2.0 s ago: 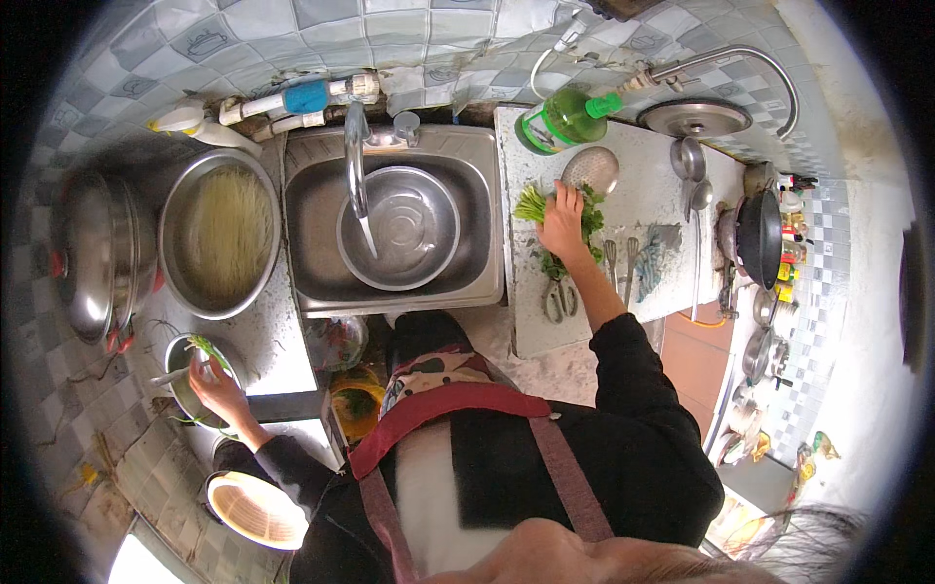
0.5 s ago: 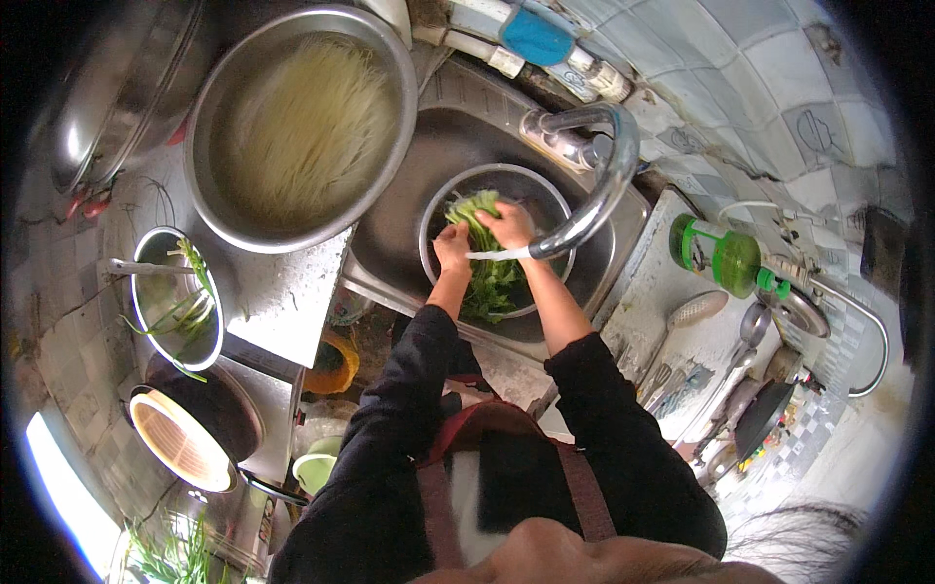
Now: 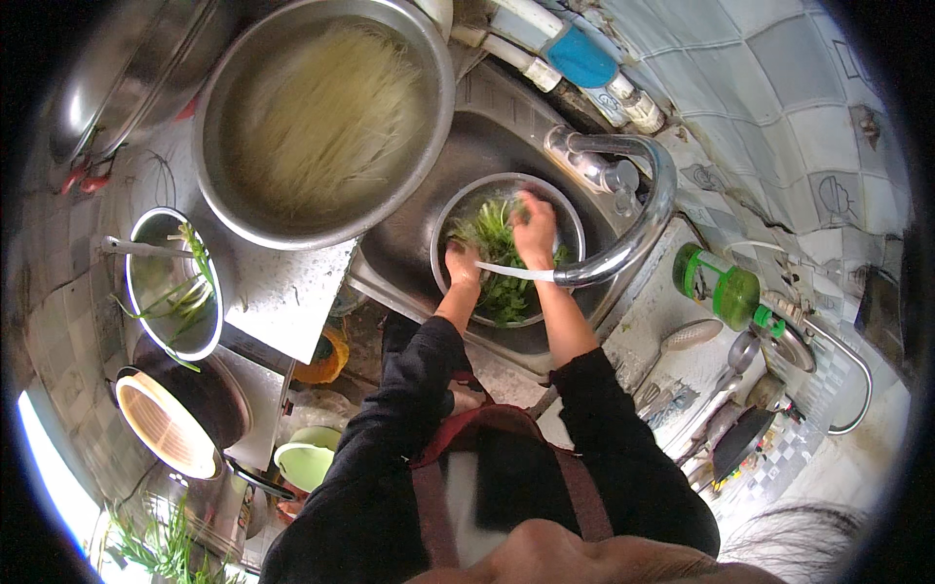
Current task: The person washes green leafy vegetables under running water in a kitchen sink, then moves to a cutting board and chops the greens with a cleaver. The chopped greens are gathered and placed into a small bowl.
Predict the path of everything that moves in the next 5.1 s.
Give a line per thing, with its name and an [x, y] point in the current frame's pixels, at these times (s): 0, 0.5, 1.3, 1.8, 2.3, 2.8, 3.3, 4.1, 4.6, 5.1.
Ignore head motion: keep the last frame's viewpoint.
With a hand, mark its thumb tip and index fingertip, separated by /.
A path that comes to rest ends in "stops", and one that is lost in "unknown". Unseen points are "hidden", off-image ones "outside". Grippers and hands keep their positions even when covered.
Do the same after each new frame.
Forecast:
left hand: [466, 235]/[462, 242] [469, 230]/[485, 221] [478, 237]/[466, 234] [480, 245]/[467, 249] [471, 250]/[463, 248] [488, 245]/[480, 242] [486, 256]/[473, 260] [461, 245]/[451, 240] [458, 237]/[462, 233] [465, 252]/[453, 243]
right hand: [514, 212]/[521, 193] [473, 237]/[474, 218] [501, 240]/[513, 224] [518, 240]/[525, 217] [503, 232]/[507, 225] [502, 237]/[504, 238] [497, 201]/[501, 202] [490, 250]/[483, 224] [491, 235]/[497, 227] [504, 247]/[494, 228]

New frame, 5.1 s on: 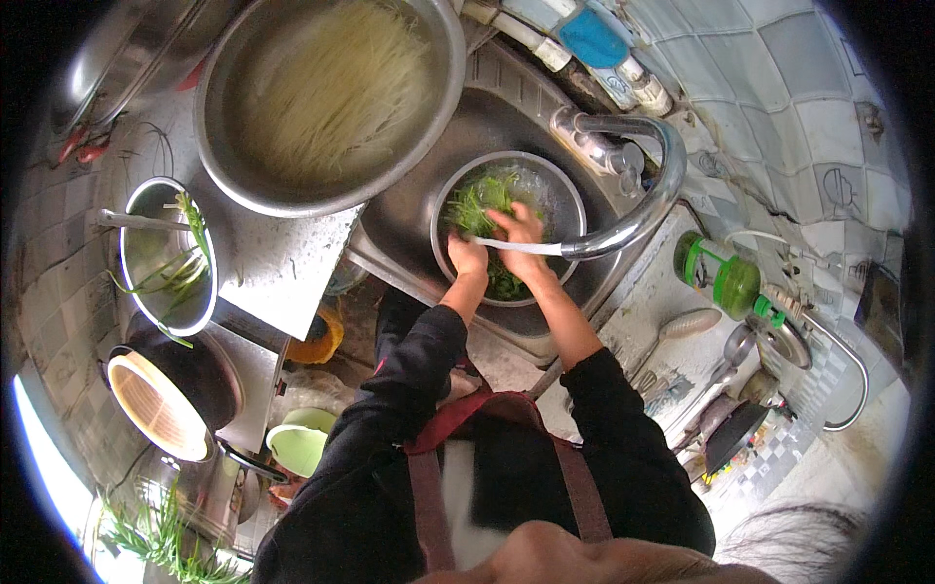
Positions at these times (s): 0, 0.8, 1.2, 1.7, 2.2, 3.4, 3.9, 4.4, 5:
bunch of leafy cilantro: [492, 234] [497, 266] [480, 276] [495, 261] [479, 290] [476, 301] [460, 281] [432, 273] [385, 278]
left hand: [467, 231]/[455, 222] [479, 225]/[488, 240] [463, 242]/[472, 252] [487, 239]/[484, 232] [460, 255]/[467, 273] [465, 285]/[471, 296] [434, 266]/[445, 247] [404, 235]/[405, 265] [353, 249]/[361, 281]
right hand: [507, 228]/[498, 208] [525, 224]/[521, 212] [455, 226]/[462, 216] [496, 259]/[485, 238] [489, 182]/[497, 166] [490, 231]/[497, 222] [433, 295]/[446, 254] [530, 293]/[518, 282] [484, 269]/[487, 266]

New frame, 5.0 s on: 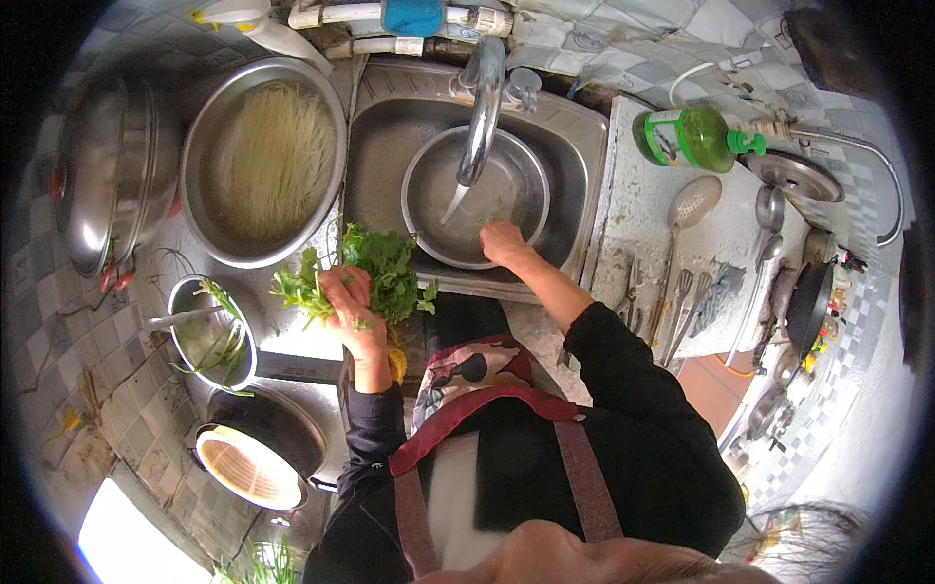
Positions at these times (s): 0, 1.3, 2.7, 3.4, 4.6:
bunch of leafy cilantro: [358, 277] [354, 279] [405, 239] [482, 221] [499, 202]
steel washing basin: [475, 197] [583, 213] [461, 196] stops
steel wool scrubber: hidden [515, 235] [578, 124] [578, 132] [578, 132]
left hand: [324, 267]/[342, 288] [336, 261]/[340, 263] [380, 213]/[386, 234] [479, 187]/[473, 182] [469, 219]/[465, 215]
right hand: [486, 245]/[488, 242] [602, 178]/[606, 122] [585, 148]/[584, 121] [474, 190]/[478, 177] [484, 219]/[474, 191]

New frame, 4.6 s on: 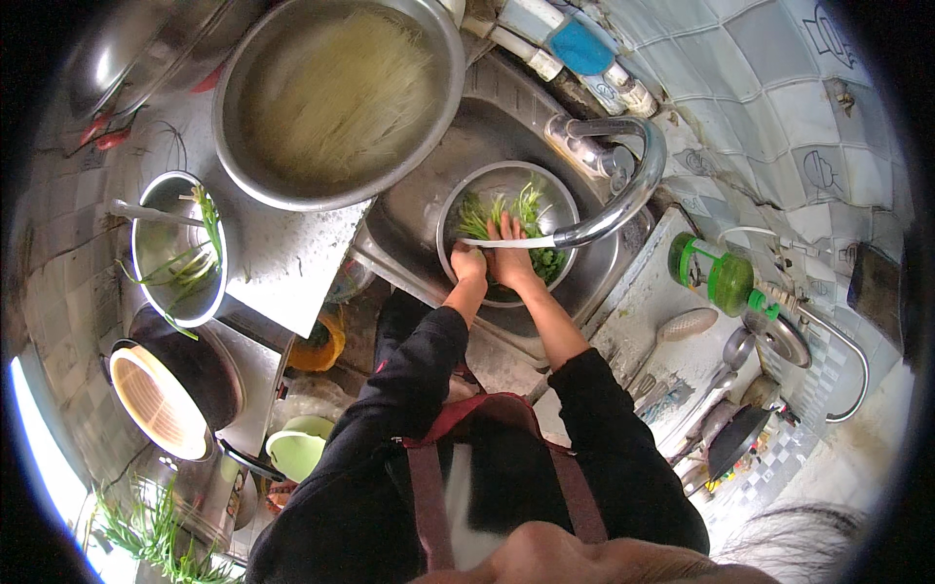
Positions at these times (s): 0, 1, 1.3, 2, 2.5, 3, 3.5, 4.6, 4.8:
bunch of leafy cilantro: [508, 238] [517, 241] [501, 249] [510, 239] [515, 241] [488, 248] [488, 247] stops
left hand: [472, 240]/[468, 234] [473, 240]/[469, 234] [468, 239]/[462, 236] [462, 240]/[462, 236] [464, 241]/[461, 232] [464, 237]/[460, 235] [461, 233]/[457, 228] [457, 226]/[455, 220] [457, 218]/[450, 211]
right hand: [489, 249]/[492, 218] [498, 246]/[500, 213] [522, 221]/[523, 214] [477, 252]/[472, 225] [469, 259]/[469, 219] [500, 244]/[496, 223] [499, 247]/[501, 229] [490, 241]/[490, 211] [519, 213]/[529, 195]

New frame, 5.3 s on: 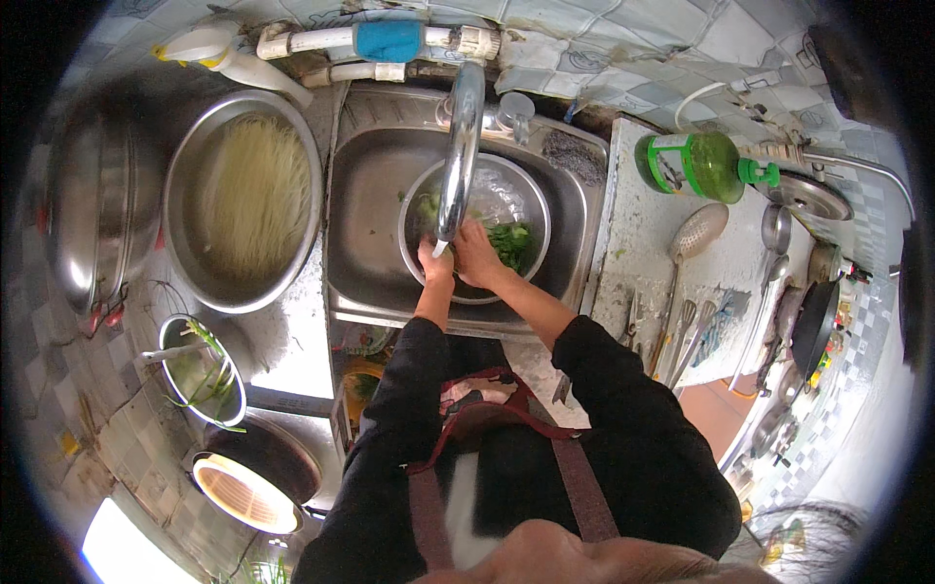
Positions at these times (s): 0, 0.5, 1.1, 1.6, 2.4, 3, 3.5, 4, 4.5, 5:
bunch of leafy cilantro: [479, 241] [472, 256] [469, 234] [454, 254] [443, 272] [446, 273] [393, 281] [401, 273] [391, 261] [344, 252]
left hand: [434, 231]/[439, 226] [458, 232]/[452, 229] [444, 242]/[432, 235] [437, 227]/[445, 230] [420, 239]/[424, 244] [419, 241]/[434, 254] [349, 250]/[363, 263] [362, 236]/[377, 253] [387, 228]/[399, 236] [295, 201]/[311, 223]
right hand: [459, 237]/[455, 211] [462, 234]/[466, 215] [486, 248]/[483, 230] [444, 263]/[435, 244] [440, 227]/[444, 217] [435, 307]/[433, 261] [457, 235]/[459, 218] [473, 271]/[473, 267] [415, 281]/[399, 268] [514, 129]/[518, 104]

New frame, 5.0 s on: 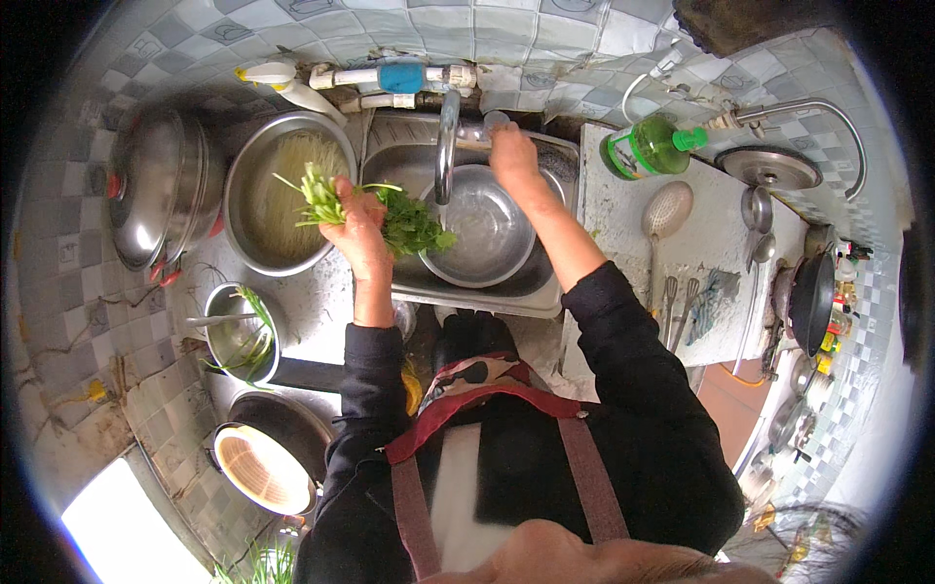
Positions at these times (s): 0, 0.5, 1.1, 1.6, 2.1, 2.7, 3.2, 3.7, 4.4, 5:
bunch of leafy cilantro: [373, 212] [405, 235] [341, 248] [269, 258] [375, 211] [301, 304] [281, 440] [262, 338] [267, 313] [203, 466]
steel washing basin: [473, 226] [476, 227] [497, 228] [527, 226] [552, 255] [536, 253] [468, 286] [469, 296] [459, 300] [367, 320]
bunch of green onions: [262, 333] [262, 333] [262, 333] [262, 333] [262, 333] [262, 333] [262, 333] [262, 333] [251, 322] [180, 503]
left hand: [343, 177]/[352, 193] [395, 198]/[397, 207] [318, 216]/[325, 233] [243, 233]/[253, 237] [370, 187]/[370, 174] [273, 276]/[278, 283] [243, 422]/[245, 418] [260, 308]/[252, 314] [262, 294]/[251, 292] [178, 448]/[180, 446]
right hand: [497, 140]/[499, 122] [521, 242]/[544, 223] [510, 210]/[510, 163] [562, 187]/[538, 125] [613, 231]/[616, 180] [607, 238]/[616, 201] [536, 253]/[527, 218] [539, 280]/[532, 243] [532, 289]/[527, 250] [417, 285]/[399, 249]

